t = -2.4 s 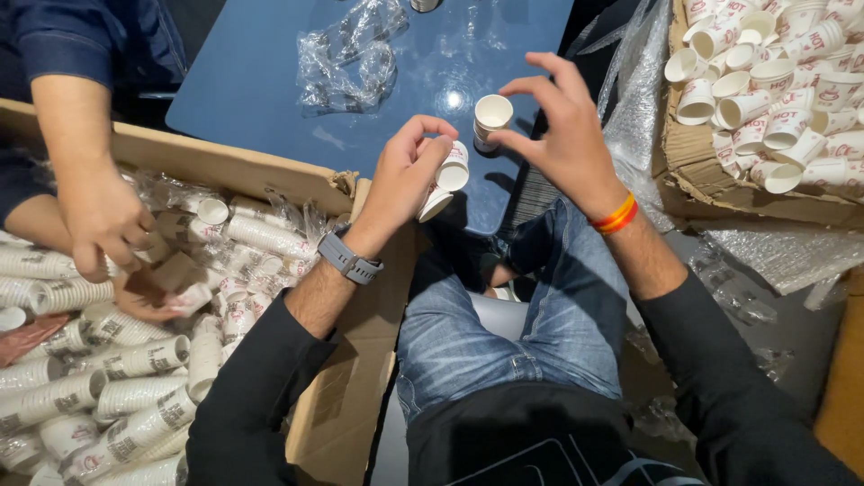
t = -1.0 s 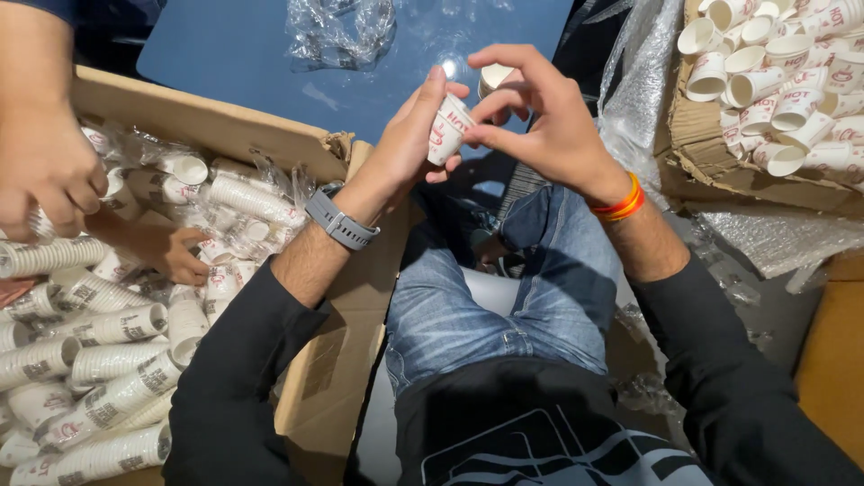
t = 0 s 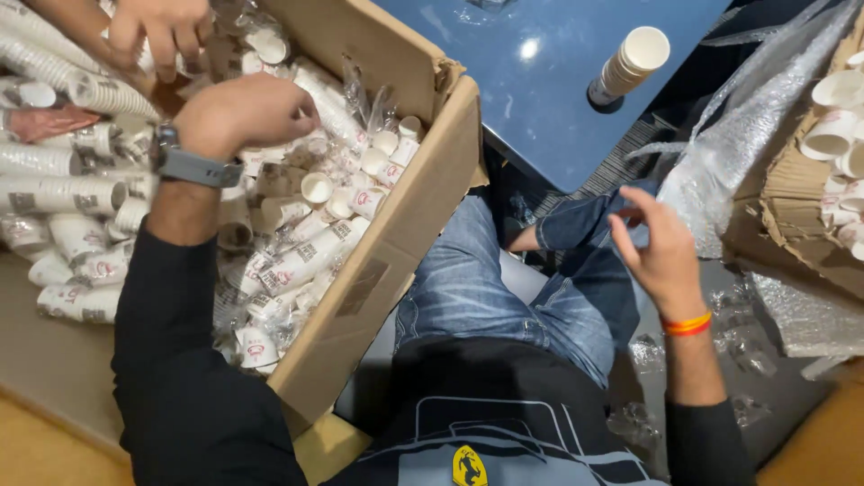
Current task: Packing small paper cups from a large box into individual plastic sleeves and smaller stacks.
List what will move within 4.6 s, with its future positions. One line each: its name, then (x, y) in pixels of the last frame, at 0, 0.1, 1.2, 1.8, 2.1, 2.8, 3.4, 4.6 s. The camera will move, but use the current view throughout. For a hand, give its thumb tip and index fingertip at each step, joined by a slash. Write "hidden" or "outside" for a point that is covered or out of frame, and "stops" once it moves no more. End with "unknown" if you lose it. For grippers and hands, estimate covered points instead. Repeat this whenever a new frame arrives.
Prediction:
few nested white paper cups: hidden hidden (267, 202) (422, 188) (631, 133) (620, 19) (627, 59) (693, 43)
left hand: (311, 125)/(309, 119) (316, 163)/(320, 152) (255, 192)/(265, 184) (416, 182)/(443, 154) (629, 106)/(645, 79) (597, 4)/outside (604, 35)/(630, 17) (627, 70)/outside
right hand: (612, 220)/(626, 191) (581, 270)/(588, 248) (574, 282)/(576, 278) (597, 272)/(623, 252) (611, 185)/(663, 131) (633, 87)/(678, 40) (627, 93)/(695, 15) (658, 70)/(695, 47)

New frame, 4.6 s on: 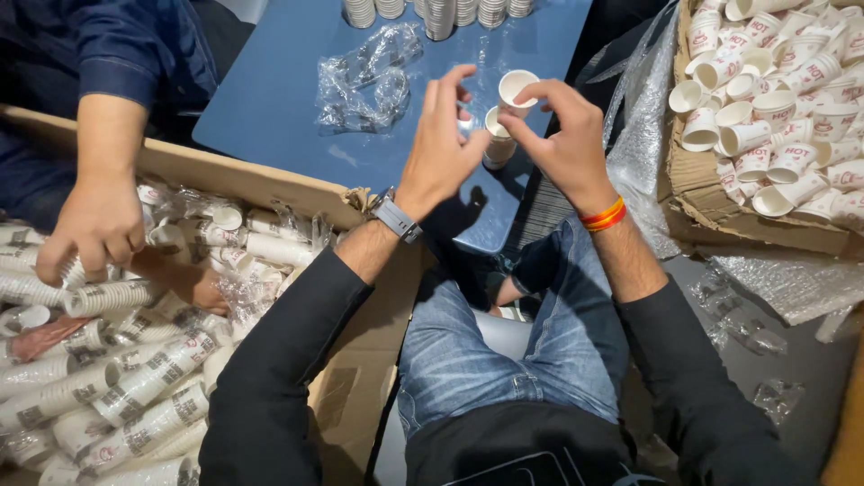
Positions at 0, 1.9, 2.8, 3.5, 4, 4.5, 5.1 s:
bunch of crumpled clear plastic wrappers: hidden outside outside (730, 465) (856, 352) hidden hidden
handful of small white paper cups: hidden (710, 332) (710, 332) (710, 332) (710, 332) (718, 296) (726, 293)
small white paper cup: hidden (796, 366) (796, 366) (796, 366) (796, 366) (796, 366) (707, 366)
left hand: (484, 127)/(471, 71) outside (722, 411)/(729, 414) (700, 419)/(709, 416) (785, 306)/(793, 295) (696, 322)/(705, 317) (730, 305)/(741, 297)
right hand: (503, 120)/(519, 95) (618, 337)/(649, 304) outside (743, 447)/(736, 457) (820, 334)/(828, 326) unknown

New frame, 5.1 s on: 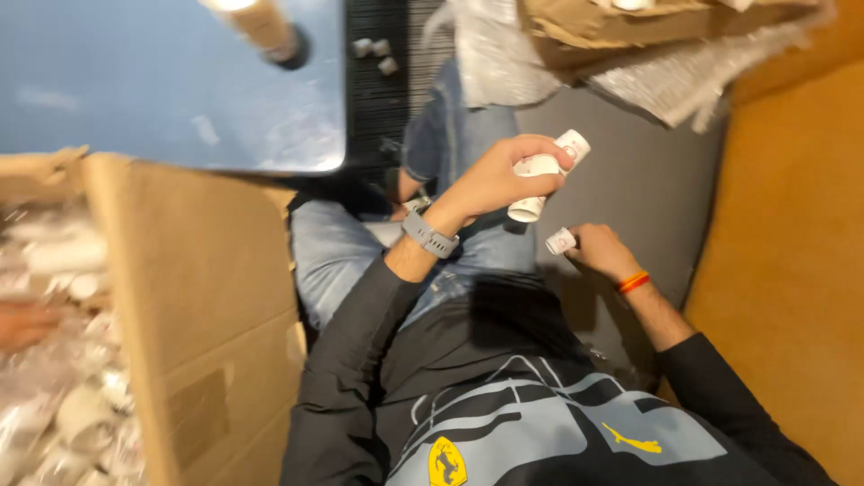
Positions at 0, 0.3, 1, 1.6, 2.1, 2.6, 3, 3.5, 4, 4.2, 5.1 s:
handful of small white paper cups: (545, 175) (440, 181) (478, 251) (474, 267) (402, 232) (315, 251) (325, 253) (305, 256) (271, 236) (286, 233) (285, 206)
small white paper cup: (560, 242) (530, 151) hidden hidden hidden hidden hidden hidden hidden hidden hidden
left hand: (555, 184)/(564, 170) (445, 168)/(456, 156) (495, 240)/(500, 240) (488, 272)/(493, 265) (416, 221)/(414, 209) (296, 213)/(298, 197) (304, 218)/(312, 212) (274, 225)/(290, 222) (260, 247)/(261, 206) (279, 238)/(286, 195) (296, 230)/(286, 192)
right hand: (564, 254)/(563, 241) (546, 162)/(555, 155) (282, 27)/(290, 8) (275, 113)/(289, 83) (362, 168)/(359, 106) (292, 96)/outside (276, 20)/outside (282, 202)/(254, 145) (318, 108)/(290, 24) (258, 50)/outside (320, 208)/(288, 156)

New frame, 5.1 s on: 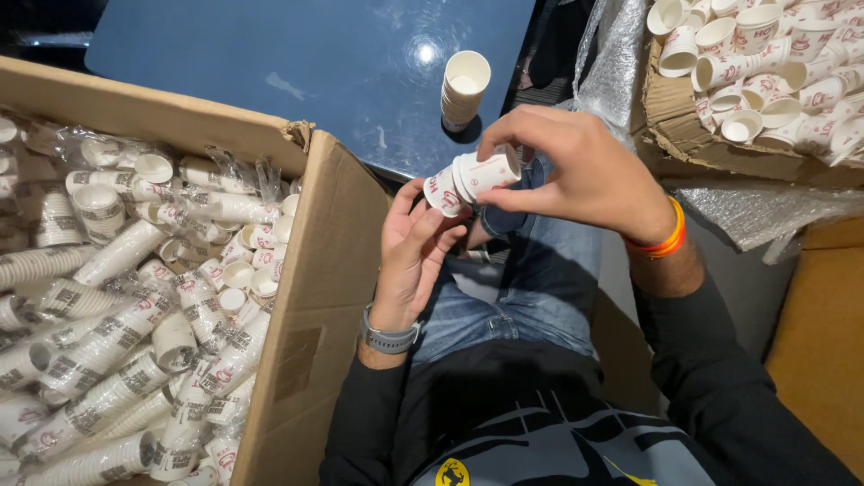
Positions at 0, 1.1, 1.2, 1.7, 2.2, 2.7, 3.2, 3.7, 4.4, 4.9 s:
tall stack of paper cups: (463, 90) (463, 90) (463, 90) (477, 92) (474, 93) (474, 85) (473, 90) (461, 71) (457, 55) (454, 43)
handful of small white paper cups: (456, 185) (479, 68) (487, 72) hidden hidden hidden hidden hidden hidden hidden
small white paper cup: hidden outside outside outside outside (486, 49) hidden hidden hidden hidden
left hand: (435, 210)/(432, 180) (501, 91)/(491, 78) (505, 94)/(489, 83) outside outside (491, 77)/(475, 35) (506, 104)/(461, 22) (484, 97)/(436, 45) (453, 77)/(441, 48) (413, 64)/(388, 33)
right hand: (486, 196)/(483, 149) (494, 130)/(521, 39) (490, 133)/(515, 40) (449, 117)/(481, 82) (447, 118)/(479, 80) (441, 126)/(471, 73) (445, 120)/(469, 72) (442, 114)/(469, 73) outside (435, 92)/(455, 64)

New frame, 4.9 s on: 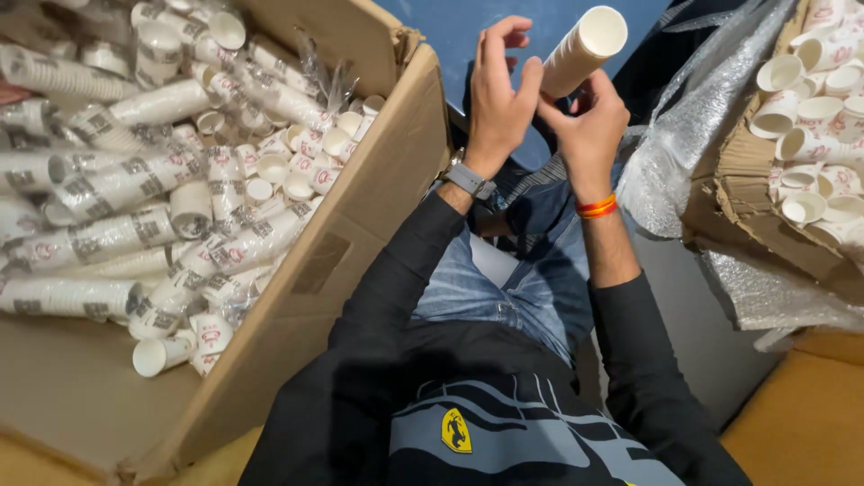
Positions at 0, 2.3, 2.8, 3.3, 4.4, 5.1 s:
tall stack of paper cups: (578, 57) (577, 99) stops
clear plastic sleeve: hidden hidden hidden hidden (289, 107) (435, 169)
left hand: (534, 60)/(526, 24) (532, 247)/(522, 244) (542, 246)/(532, 241) (536, 246)/(526, 244) (543, 250)/(537, 245) (555, 271)/(531, 269)
right hand: (538, 95)/(567, 77) (646, 96)/(666, 86) (451, 118)/(453, 93) unknown

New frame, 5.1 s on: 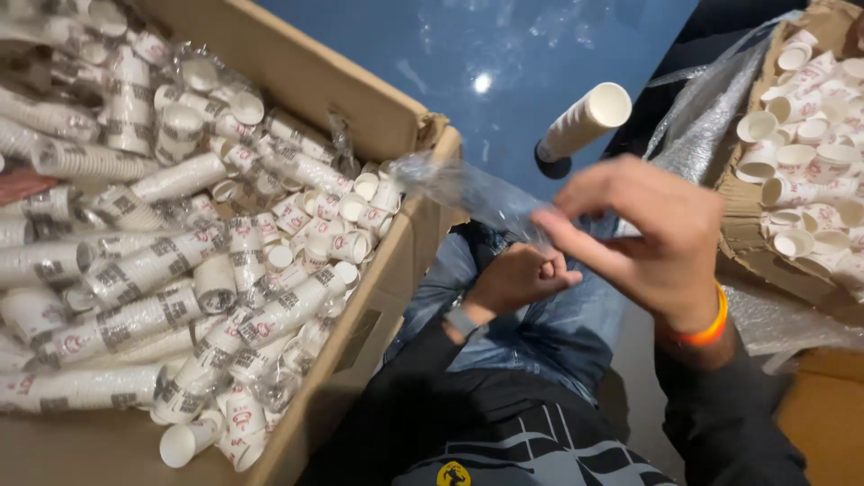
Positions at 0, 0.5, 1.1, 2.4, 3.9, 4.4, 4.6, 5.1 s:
tall stack of paper cups: (583, 123) (583, 123) (583, 123) (632, 186) (624, 236) (622, 246) (647, 249) (570, 287)
clear plastic sleeve: (473, 196) (639, 255) (660, 329) (535, 250) (523, 310) (540, 321) (554, 315) (556, 314)
left hand: (576, 284)/(551, 283) (621, 308)/(595, 262) (583, 451)/(577, 456) (530, 237)/(524, 206) (529, 277)/(547, 271) (547, 284)/(569, 278) (553, 280)/(576, 262) (562, 272)/(588, 258)
right hand: (541, 211)/(560, 206) (627, 288)/(642, 282) (821, 451)/(863, 429) (559, 217)/(610, 163) (571, 282)/(593, 221) (604, 320)/(597, 217) (682, 270)/(679, 199) (597, 297)/(589, 279)

